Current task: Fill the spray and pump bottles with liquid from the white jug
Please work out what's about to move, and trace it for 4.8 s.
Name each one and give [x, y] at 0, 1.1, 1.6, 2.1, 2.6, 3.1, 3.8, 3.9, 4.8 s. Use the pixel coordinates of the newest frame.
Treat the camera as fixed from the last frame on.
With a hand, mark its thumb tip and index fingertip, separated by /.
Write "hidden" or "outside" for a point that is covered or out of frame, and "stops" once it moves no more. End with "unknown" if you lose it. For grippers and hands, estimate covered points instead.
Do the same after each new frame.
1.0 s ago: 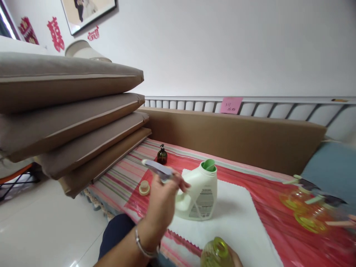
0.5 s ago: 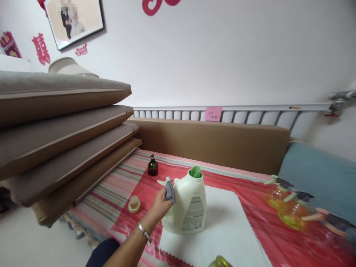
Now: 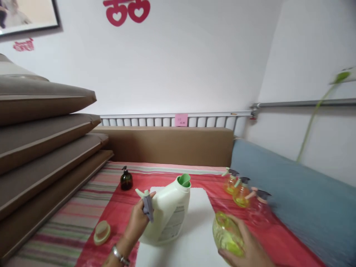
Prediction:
white jug with green spout: [169, 212] [174, 219] [173, 219] [173, 219] [165, 219] [159, 218] [159, 212] stops
yellow-green spray bottle body: [228, 234] [217, 182] [215, 173] [209, 167] [205, 183] [209, 240] [174, 265] [175, 265] outside
gray spray head with pale green trigger: [147, 205] [158, 205] [157, 205] [157, 204] [145, 204] [133, 207] [111, 216] [113, 216] [162, 235]
left hand: [154, 209]/[154, 193] [158, 210]/[164, 197] [158, 209]/[163, 196] [158, 212]/[163, 196] [150, 213]/[152, 197] [144, 216]/[141, 212] [136, 214]/[136, 199] [138, 214]/[138, 200] outside/[175, 230]
right hand: [225, 246]/[224, 219] [221, 183]/[207, 175] [214, 175]/[203, 172] [203, 176]/[197, 175] [210, 188]/[197, 173] [205, 243]/[206, 219] outside/[173, 242] outside/[175, 243] outside/[169, 245]

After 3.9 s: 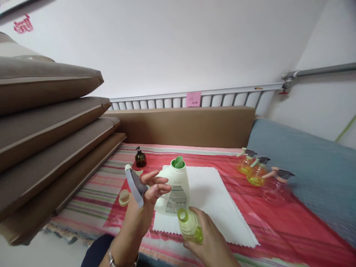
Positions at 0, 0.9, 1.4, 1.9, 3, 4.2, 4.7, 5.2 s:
yellow-green spray bottle body: [190, 225] [190, 231] [186, 230] [183, 225] [181, 225] [182, 222] [181, 220] [180, 231]
gray spray head with pale green trigger: [135, 185] [179, 203] [178, 202] [173, 197] [169, 201] [176, 193] [169, 187] [173, 192]
left hand: [157, 184]/[156, 172] [199, 232]/[191, 200] [185, 216]/[184, 206] [183, 213]/[177, 196] [179, 214]/[179, 198] [181, 209]/[183, 197] [177, 204]/[176, 191] [173, 210]/[175, 191]
right hand: [193, 241]/[189, 210] [185, 247]/[185, 211] [184, 245]/[185, 210] [179, 241]/[181, 202] [176, 240]/[180, 203] [176, 235]/[180, 201] [178, 232]/[182, 201] [175, 242]/[176, 203]

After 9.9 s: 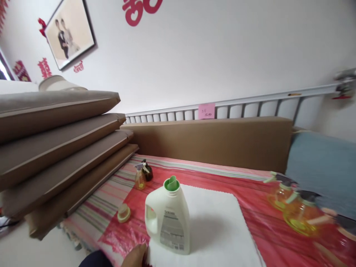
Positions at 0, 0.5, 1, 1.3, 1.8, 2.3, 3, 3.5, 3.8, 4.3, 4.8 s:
pink spray bottle body: [337, 247] outside outside outside outside outside outside outside outside outside [223, 265]
gray spray head with pink trigger: [342, 222] [256, 237] [202, 246] [180, 242] [189, 227] [186, 227] [178, 229] [156, 208] [155, 210] [121, 188] [150, 191]
left hand: outside/[147, 264] outside/[147, 264] outside/[178, 250] outside/[162, 263] outside/[164, 241] outside/[165, 260] outside/[163, 252] [130, 243]/[134, 226] [124, 240]/[129, 225] [101, 203]/[103, 190] [144, 199]/[147, 191]

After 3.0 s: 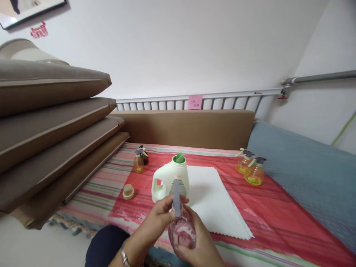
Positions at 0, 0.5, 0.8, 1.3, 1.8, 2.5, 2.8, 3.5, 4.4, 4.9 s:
white jug with green spout: [172, 179] [172, 179] [172, 179] [172, 179] [173, 185] [179, 186] [186, 185] [190, 185] stops
pink spray bottle body: [182, 230] [182, 228] [182, 228] [186, 231] [209, 214] [237, 193] [235, 170] [237, 164] [235, 162] [234, 161]
gray spray head with pink trigger: [177, 197] [159, 184] [158, 185] [126, 170] [150, 172] [155, 177] [167, 174] [170, 173] stops
left hand: [184, 214]/[185, 200] [167, 194]/[165, 186] [165, 192]/[163, 185] [137, 171]/[132, 164] [156, 173]/[157, 168] [168, 179]/[165, 168] [175, 178]/[171, 178] [176, 177]/[177, 163] stops

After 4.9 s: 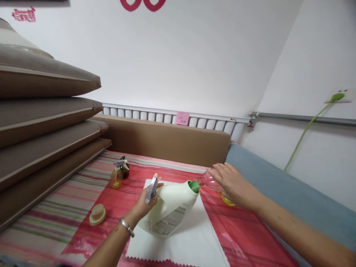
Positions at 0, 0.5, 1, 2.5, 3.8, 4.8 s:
white jug with green spout: [170, 208] [169, 209] [169, 209] [155, 210] [158, 202] [158, 202]
pink spray bottle body: [213, 179] [213, 176] [208, 170] [191, 179] [157, 253] [158, 250]
gray spray head with pink trigger: [152, 188] [152, 189] [150, 190] [129, 192] [117, 187] [146, 205]
left hand: [159, 196]/[162, 183] [159, 197]/[162, 185] [157, 196]/[159, 183] [141, 203]/[139, 184] [136, 203]/[137, 182] [152, 217]/[155, 209]
right hand: [224, 185]/[207, 171] [225, 180]/[205, 169] [215, 177]/[198, 169] [189, 188]/[191, 168] outside/[159, 230] [157, 266]/[161, 224]

